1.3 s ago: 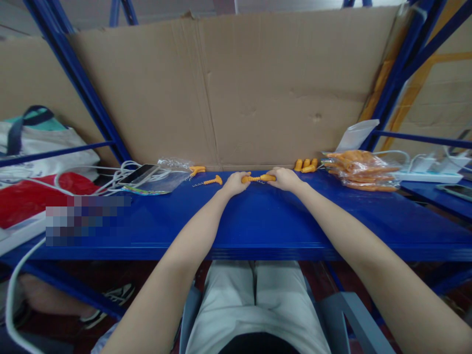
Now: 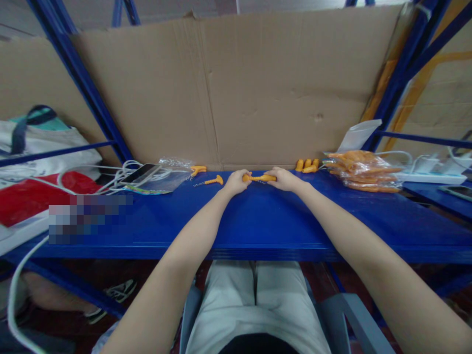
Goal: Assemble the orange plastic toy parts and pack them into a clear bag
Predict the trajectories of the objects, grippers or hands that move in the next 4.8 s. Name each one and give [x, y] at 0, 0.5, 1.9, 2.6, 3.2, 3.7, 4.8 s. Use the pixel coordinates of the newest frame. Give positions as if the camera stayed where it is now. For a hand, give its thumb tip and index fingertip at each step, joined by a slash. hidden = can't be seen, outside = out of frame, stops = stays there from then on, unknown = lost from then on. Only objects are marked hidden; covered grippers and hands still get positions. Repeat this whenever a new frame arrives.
orange T-handle corkscrew: [251, 178] [252, 177] [252, 178] [252, 178] [252, 179] [267, 170] [268, 174]
orange plastic sleeve cap: [268, 178] [268, 176] [267, 179] [267, 178] [266, 179] [280, 169] [283, 179]
right hand: [268, 181]/[262, 175] [268, 179]/[269, 176] [268, 173]/[271, 185] [270, 170]/[272, 184] [267, 173]/[267, 180] [279, 168]/[279, 170] [257, 186]/[254, 181]

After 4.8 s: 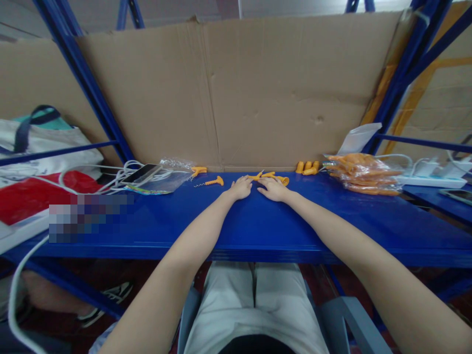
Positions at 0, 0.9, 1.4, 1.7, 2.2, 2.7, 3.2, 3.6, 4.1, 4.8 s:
orange T-handle corkscrew: [255, 177] [253, 179] [243, 179] [244, 179] [252, 181] stops
orange plastic sleeve cap: [310, 171] [310, 171] [310, 171] [310, 171] [310, 171] [310, 171] [309, 172] [306, 172] [307, 172] [301, 176]
left hand: [251, 184]/[254, 179] [251, 183]/[253, 180] [245, 184]/[244, 181] [246, 185]/[244, 181] [251, 186]/[250, 187] stops
right hand: [257, 187]/[254, 182] [256, 191]/[250, 190] [282, 181]/[280, 179] [282, 183]/[277, 181] [280, 180]/[276, 170] [296, 175]/[301, 166] [302, 177]/[303, 169] [303, 175]/[306, 166] [306, 175]/[312, 168] [298, 178]/[302, 174]

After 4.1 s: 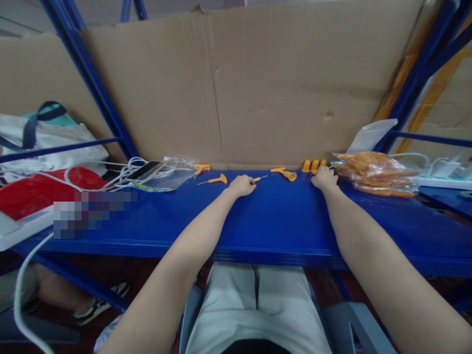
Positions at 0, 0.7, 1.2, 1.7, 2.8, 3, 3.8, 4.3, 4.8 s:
orange plastic sleeve cap: [314, 171] [308, 175] [287, 173] [280, 176] [278, 177] [278, 177] [277, 175] [269, 181] [271, 181]
right hand: [312, 173]/[319, 167] [304, 177]/[309, 173] [286, 178]/[285, 176] [283, 178]/[281, 174] [283, 177]/[276, 173] [283, 178]/[276, 174] [282, 177]/[278, 173] [274, 183]/[271, 181] [274, 185]/[272, 182]

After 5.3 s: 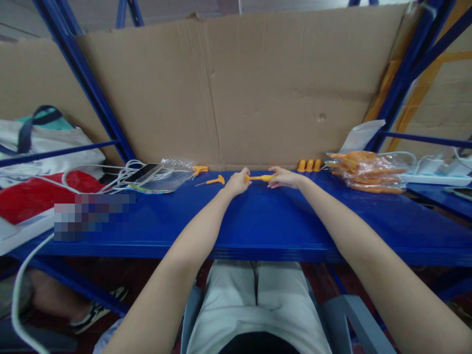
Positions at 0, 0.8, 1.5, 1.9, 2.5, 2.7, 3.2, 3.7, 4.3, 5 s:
right hand: [267, 184]/[265, 170] [270, 164]/[270, 182] [276, 163]/[271, 183] [273, 170]/[270, 180] [270, 172]/[272, 180] [271, 170]/[272, 181] [270, 176]/[271, 177] [269, 176]/[270, 179] [269, 174]/[271, 181] [271, 168]/[275, 183]

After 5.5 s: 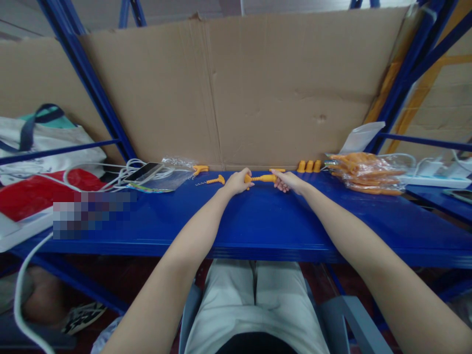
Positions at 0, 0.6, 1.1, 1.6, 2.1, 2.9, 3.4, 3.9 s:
orange T-handle corkscrew: [252, 179] [253, 179] [253, 179] [253, 179] [253, 177] [266, 174] [271, 173] [271, 173]
orange plastic sleeve cap: [268, 178] [269, 178] [270, 179] [269, 178] [268, 175] [277, 175] stops
left hand: [252, 185]/[250, 177] [252, 185]/[250, 177] [252, 184]/[251, 177] [252, 184]/[251, 176] [251, 182]/[249, 167] [251, 186]/[250, 181] [248, 181]/[248, 176] [234, 183]/[226, 175]
right hand: [270, 168]/[274, 184] [270, 168]/[273, 183] [270, 167]/[275, 184] [271, 168]/[270, 180] [268, 176]/[269, 177] [271, 175]/[280, 180] [275, 174]/[285, 178] [268, 186]/[270, 186]

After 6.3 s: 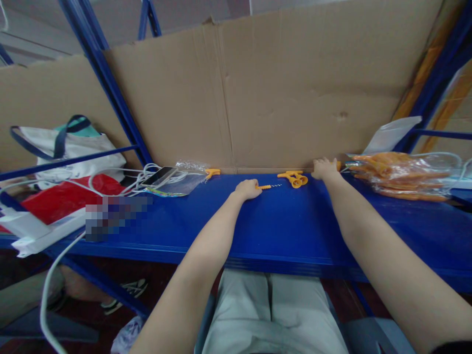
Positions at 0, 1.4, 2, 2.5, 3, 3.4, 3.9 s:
orange plastic sleeve cap: [317, 169] [316, 171] [317, 174] [317, 176] [316, 177] [301, 175] [295, 176]
right hand: [314, 170]/[313, 163] [315, 170]/[317, 167] [312, 175]/[317, 173] unknown

